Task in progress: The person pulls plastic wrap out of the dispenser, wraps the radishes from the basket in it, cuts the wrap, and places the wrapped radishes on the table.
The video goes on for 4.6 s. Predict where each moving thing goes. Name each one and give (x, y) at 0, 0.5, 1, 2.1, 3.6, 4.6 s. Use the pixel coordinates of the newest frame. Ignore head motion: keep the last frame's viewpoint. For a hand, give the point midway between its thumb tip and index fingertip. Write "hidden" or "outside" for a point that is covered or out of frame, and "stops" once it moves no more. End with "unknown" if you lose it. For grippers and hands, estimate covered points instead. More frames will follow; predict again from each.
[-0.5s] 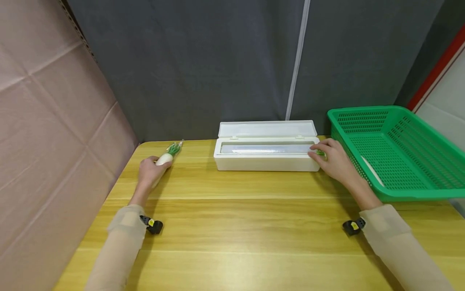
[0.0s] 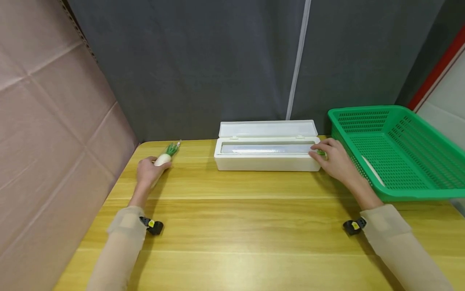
left hand: (160, 162) (162, 156) (185, 151) (228, 153) (226, 144) (227, 145)
right hand: (312, 152) (313, 151) (314, 152) (315, 152) (315, 141) (314, 143)

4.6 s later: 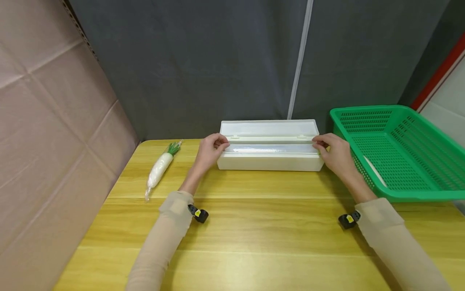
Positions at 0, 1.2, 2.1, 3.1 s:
left hand: (228, 144) (227, 142) (224, 132) unknown
right hand: (315, 143) (320, 136) (324, 127) unknown

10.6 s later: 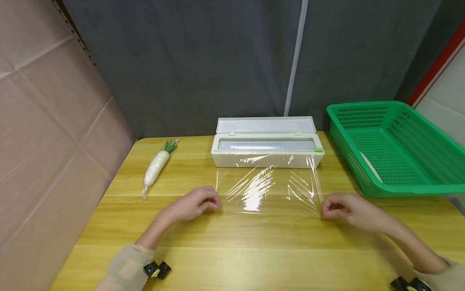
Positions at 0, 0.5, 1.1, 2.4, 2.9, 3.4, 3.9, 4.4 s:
left hand: (218, 210) (219, 216) (216, 215) (220, 215) (223, 214) (223, 210) (221, 208) (219, 198)
right hand: (328, 217) (325, 221) (327, 222) (328, 220) (322, 220) (322, 209) (330, 189) (345, 170)

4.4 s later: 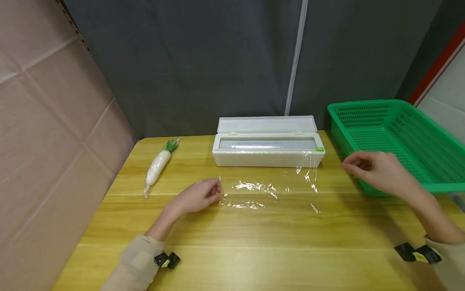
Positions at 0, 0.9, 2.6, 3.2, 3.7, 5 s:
white radish with green leaves: (369, 164) (369, 164) (368, 157) (368, 148) (368, 137) (302, 148)
right hand: (346, 169) (370, 146) (371, 158) (372, 146) (371, 134) (304, 149)

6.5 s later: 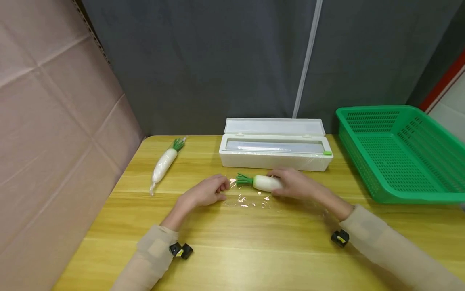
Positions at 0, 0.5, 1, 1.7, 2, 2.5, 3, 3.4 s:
right hand: (269, 186) (271, 185) (281, 183) (309, 192) (318, 208) (323, 216) (324, 209) (329, 194)

